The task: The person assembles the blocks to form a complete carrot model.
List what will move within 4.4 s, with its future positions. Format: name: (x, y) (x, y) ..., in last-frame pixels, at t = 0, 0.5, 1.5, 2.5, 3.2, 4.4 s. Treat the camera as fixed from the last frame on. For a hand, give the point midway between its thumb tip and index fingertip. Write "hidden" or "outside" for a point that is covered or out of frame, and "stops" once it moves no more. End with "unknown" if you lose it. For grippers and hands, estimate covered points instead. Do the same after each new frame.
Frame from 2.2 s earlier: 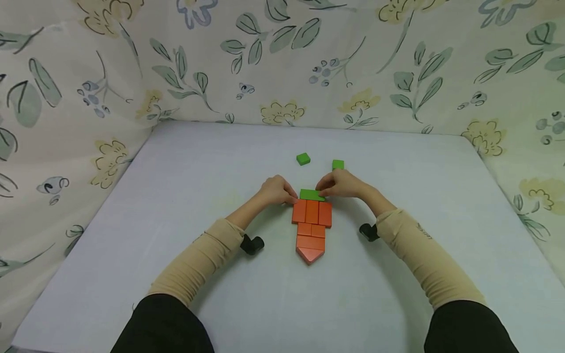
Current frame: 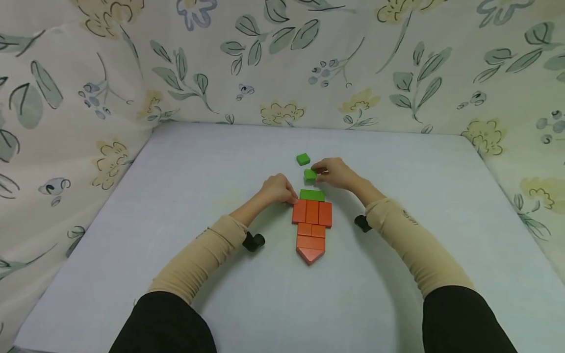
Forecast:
small green square block: (310, 176) (302, 183) stops
small green square block: (303, 159) (303, 159) (303, 159) (303, 159) (305, 167) (326, 186)
right hand: (314, 175) (304, 182) (298, 181) (309, 157) (308, 167) (330, 187)

